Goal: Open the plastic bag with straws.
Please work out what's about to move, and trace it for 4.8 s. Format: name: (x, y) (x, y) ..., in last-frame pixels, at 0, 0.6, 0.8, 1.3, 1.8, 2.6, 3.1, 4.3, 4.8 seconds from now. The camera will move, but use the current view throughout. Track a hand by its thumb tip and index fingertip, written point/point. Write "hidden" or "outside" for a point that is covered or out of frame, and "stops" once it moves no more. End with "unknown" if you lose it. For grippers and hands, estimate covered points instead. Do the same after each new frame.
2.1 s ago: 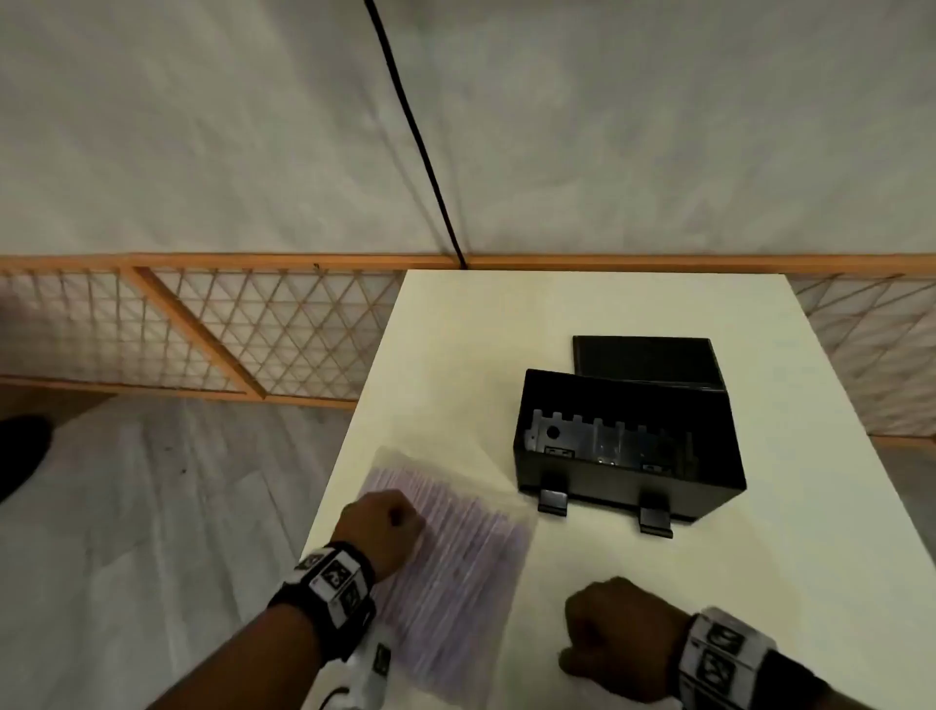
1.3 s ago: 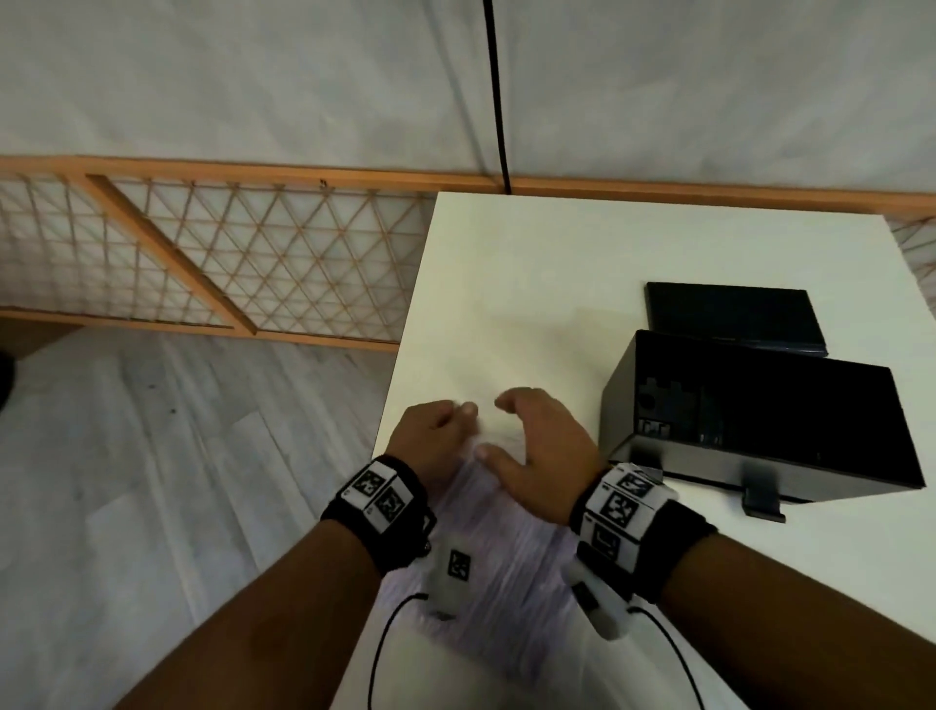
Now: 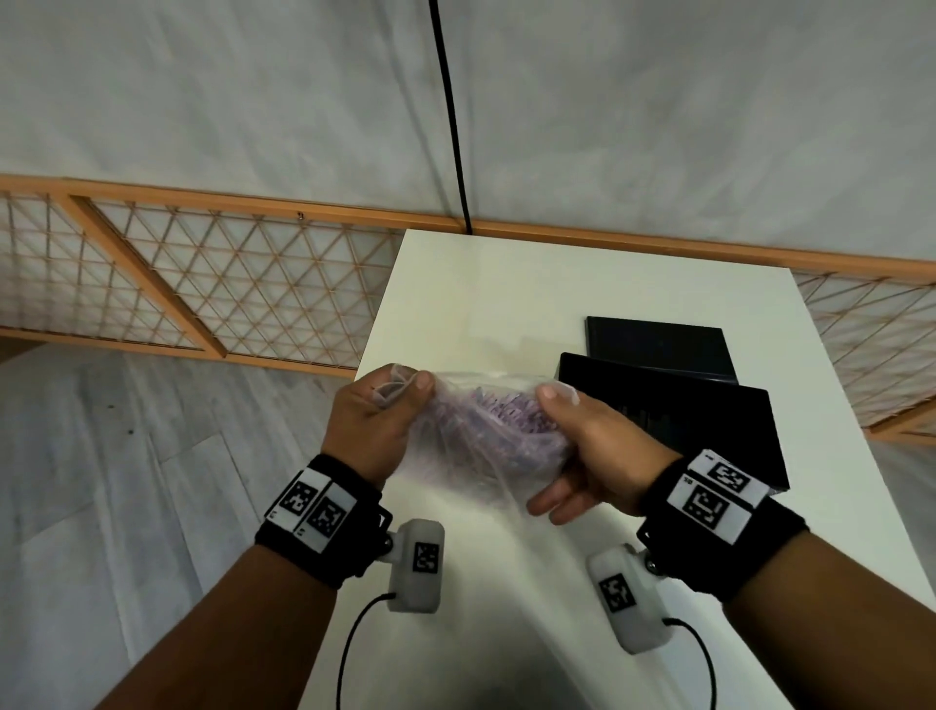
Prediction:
clear plastic bag: (486, 439) (466, 391) (459, 395) (533, 341) (618, 300) (636, 354) (645, 356) (632, 360) (641, 340)
bunch of pink and blue striped straws: (491, 433) (463, 383) (461, 391) (529, 344) (615, 305) (630, 354) (640, 359) (629, 383) (637, 382)
left hand: (425, 376)/(431, 400) (382, 352)/(422, 348) (367, 349)/(416, 375) (506, 312)/(560, 322) (619, 285)/(616, 295) (630, 420)/(621, 351) (655, 396)/(648, 341) (625, 313)/(596, 293) (575, 248)/(579, 261)
right hand: (536, 389)/(517, 424) (508, 343)/(475, 361) (496, 328)/(467, 362) (579, 259)/(582, 286) (638, 332)/(631, 282) (649, 420)/(653, 328) (668, 429)/(660, 329) (649, 397)/(658, 314) (709, 276)/(708, 294)

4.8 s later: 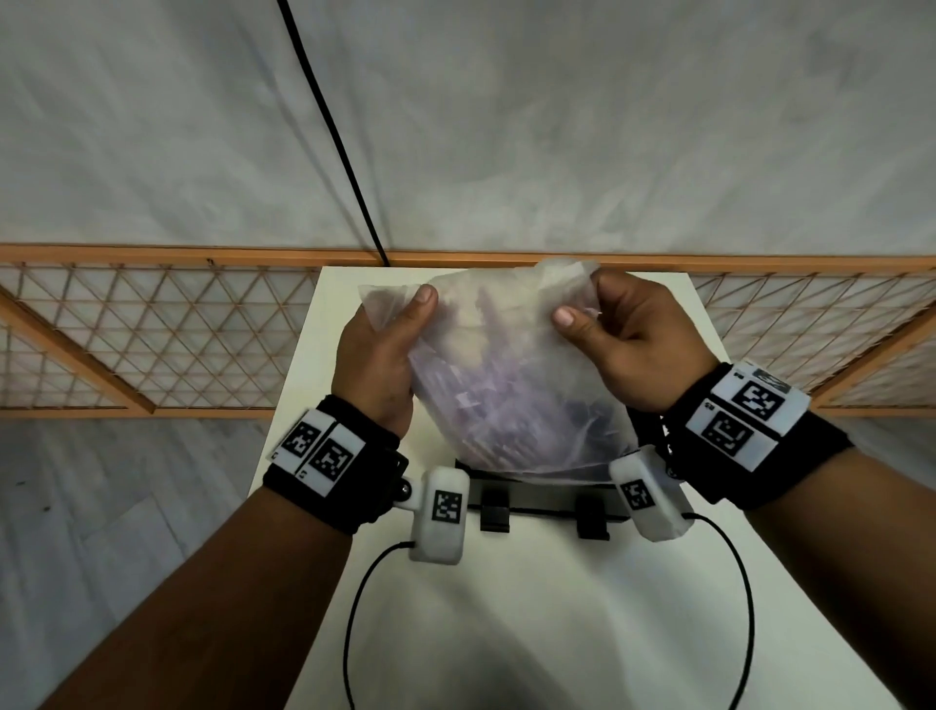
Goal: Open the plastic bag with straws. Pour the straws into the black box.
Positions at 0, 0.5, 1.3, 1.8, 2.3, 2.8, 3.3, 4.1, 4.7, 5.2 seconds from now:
clear plastic bag: (505, 373) (504, 393) (499, 375) (497, 340) (484, 321) (459, 308) (461, 280) (467, 197) (491, 253) (374, 412)
left hand: (430, 291)/(445, 300) (462, 283)/(501, 315) (395, 274)/(441, 285) (408, 280)/(453, 283) (486, 466)/(458, 356) (482, 445)/(441, 360) (442, 372)/(412, 312) (520, 313)/(479, 221) (511, 359)/(494, 229) (361, 362)/(370, 383)
right hand: (554, 308)/(563, 322) (489, 365)/(477, 351) (518, 308)/(512, 338) (534, 259)/(511, 295) (532, 247)/(509, 277) (514, 234)/(492, 271) (536, 205)/(507, 245) (557, 119)/(521, 186) (517, 367)/(467, 347) (609, 408)/(606, 413)

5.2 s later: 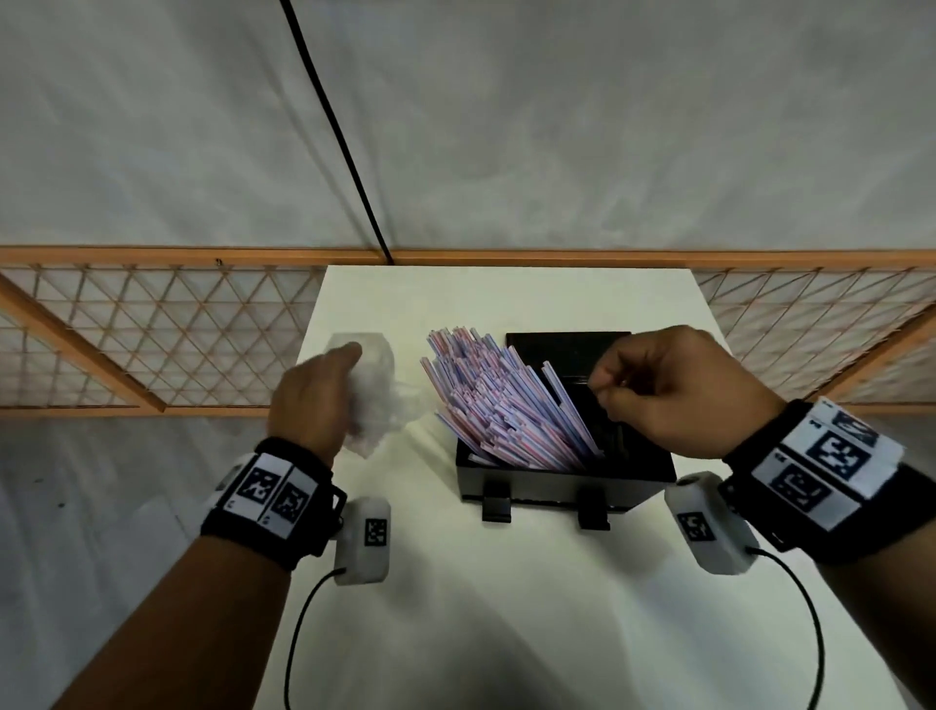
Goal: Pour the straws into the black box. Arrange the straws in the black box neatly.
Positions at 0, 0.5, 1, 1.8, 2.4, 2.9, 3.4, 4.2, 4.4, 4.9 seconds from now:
clear plastic bag: (373, 392) (380, 429) (387, 464) stops
bunch of pink and blue striped straws: (505, 405) (505, 405) (516, 405) (516, 401) (514, 395) (506, 397) (505, 394) (503, 413) (501, 429) (487, 431)
black box with two latches: (563, 451) (563, 451) (582, 453) (578, 448) (573, 444) (566, 449) (566, 448) (568, 466) (563, 482) (558, 485)
left hand: (363, 354)/(373, 374) (448, 468)/(411, 450) (488, 421)/(479, 455) (509, 442)/(509, 478) (516, 438)/(504, 475) (472, 412)/(472, 456) (497, 409)/(504, 460) (496, 452)/(479, 473) (501, 460)/(487, 494) (501, 463)/(488, 497)
right hand: (604, 396)/(601, 401) (617, 467)/(625, 473) (567, 490)/(573, 488) (537, 483)/(567, 490) (528, 474)/(561, 491) (535, 455)/(548, 485) (542, 457)/(552, 474) (594, 507)/(587, 509) (576, 531)/(580, 531) (564, 489)/(568, 462)

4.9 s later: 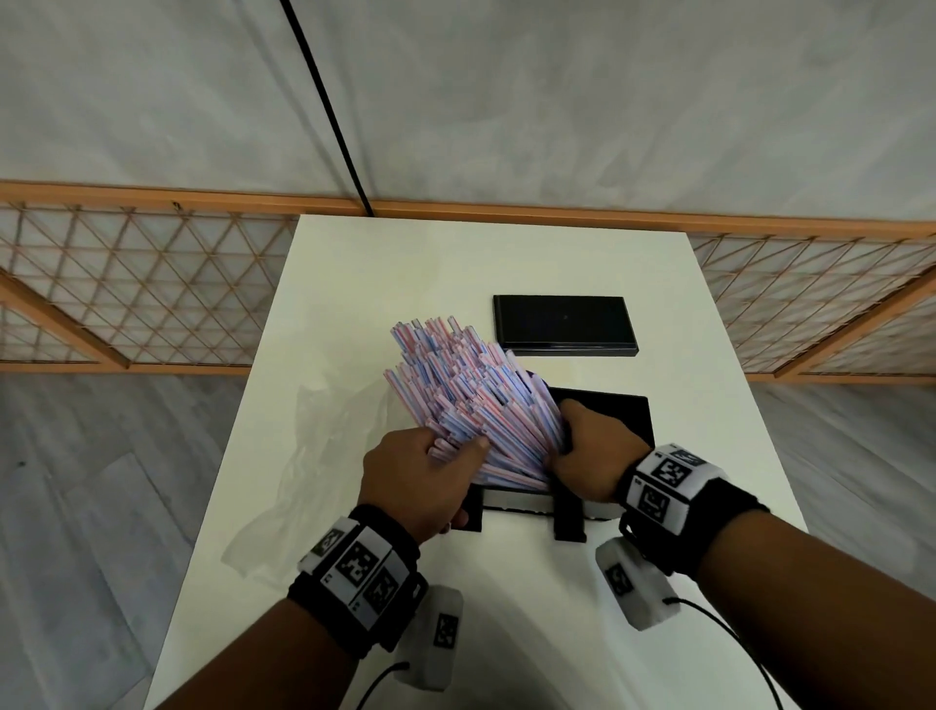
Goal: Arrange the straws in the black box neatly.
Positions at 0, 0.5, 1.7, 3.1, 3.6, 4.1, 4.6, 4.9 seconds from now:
left hand: (488, 435)/(472, 471) (480, 438)/(466, 473) (446, 416)/(413, 451) (426, 397)/(399, 423) (422, 413)/(436, 448) (456, 408)/(492, 459) (430, 396)/(394, 415) (437, 411)/(420, 450)
right hand: (552, 461)/(556, 433) (537, 428)/(539, 389) (531, 485)/(559, 501) (531, 495)/(544, 505) (512, 489)/(538, 500) (510, 482)/(508, 477) (526, 495)/(557, 494) (516, 505)/(539, 502)

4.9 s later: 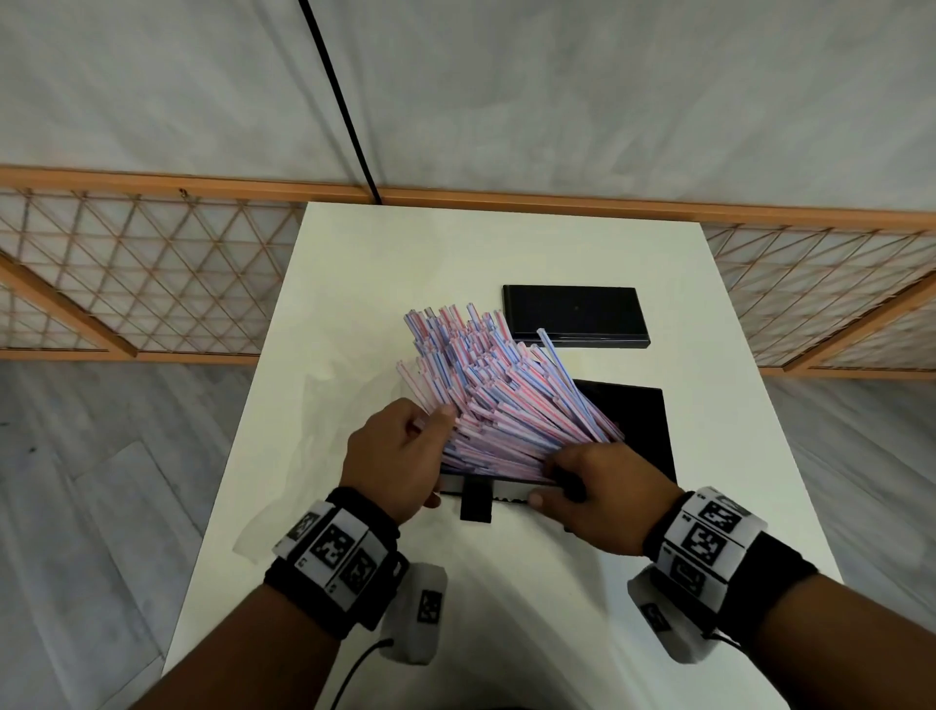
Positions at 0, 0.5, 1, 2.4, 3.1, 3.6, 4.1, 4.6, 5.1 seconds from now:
left hand: (449, 401)/(431, 440) (444, 389)/(460, 400) (413, 397)/(410, 380) (443, 400)/(438, 425) (445, 393)/(439, 434) (451, 401)/(433, 423) (434, 394)/(440, 433) (439, 392)/(442, 428) (463, 384)/(438, 355)
right hand: (529, 497)/(552, 494) (498, 486)/(530, 501) (486, 458)/(509, 486) (478, 464)/(501, 464) (525, 480)/(562, 507) (604, 418)/(647, 431) (560, 367)/(581, 386) (552, 453)/(573, 423) (536, 451)/(529, 400)

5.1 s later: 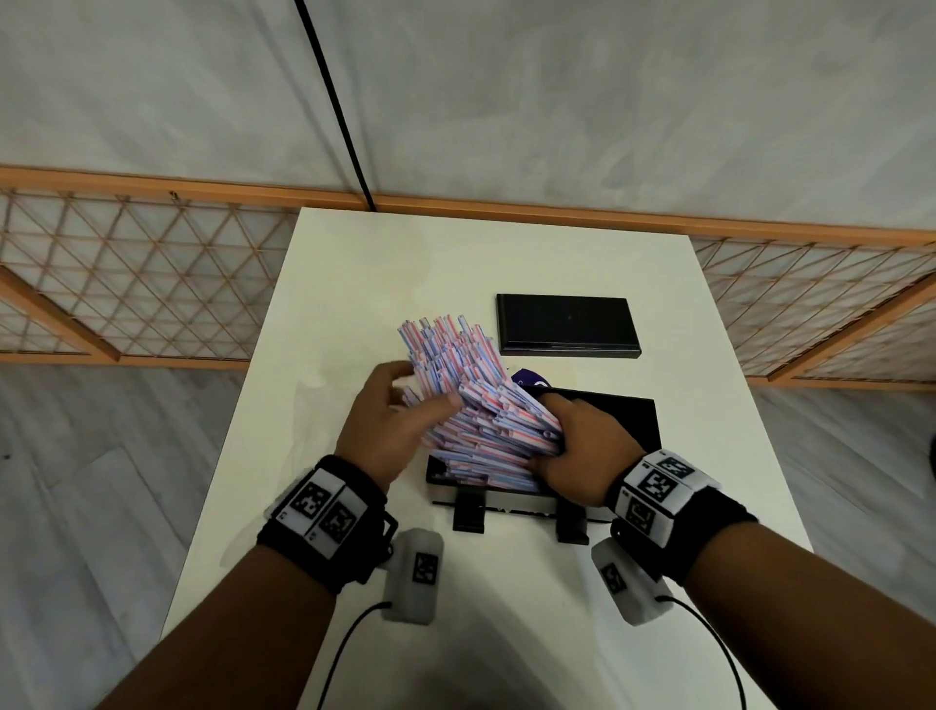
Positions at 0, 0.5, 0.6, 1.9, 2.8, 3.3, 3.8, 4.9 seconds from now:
left hand: (460, 394)/(433, 364) (473, 366)/(465, 344) (461, 372)/(451, 347) (458, 390)/(502, 445) (450, 406)/(441, 438) (434, 420)/(423, 460) (422, 393)/(448, 396) (454, 429)/(443, 416)
right hand: (531, 461)/(524, 410) (518, 434)/(491, 390) (519, 426)/(496, 389) (505, 485)/(497, 453) (540, 492)/(567, 491) (514, 487)/(517, 490) (487, 487)/(484, 473) (522, 489)/(557, 479)

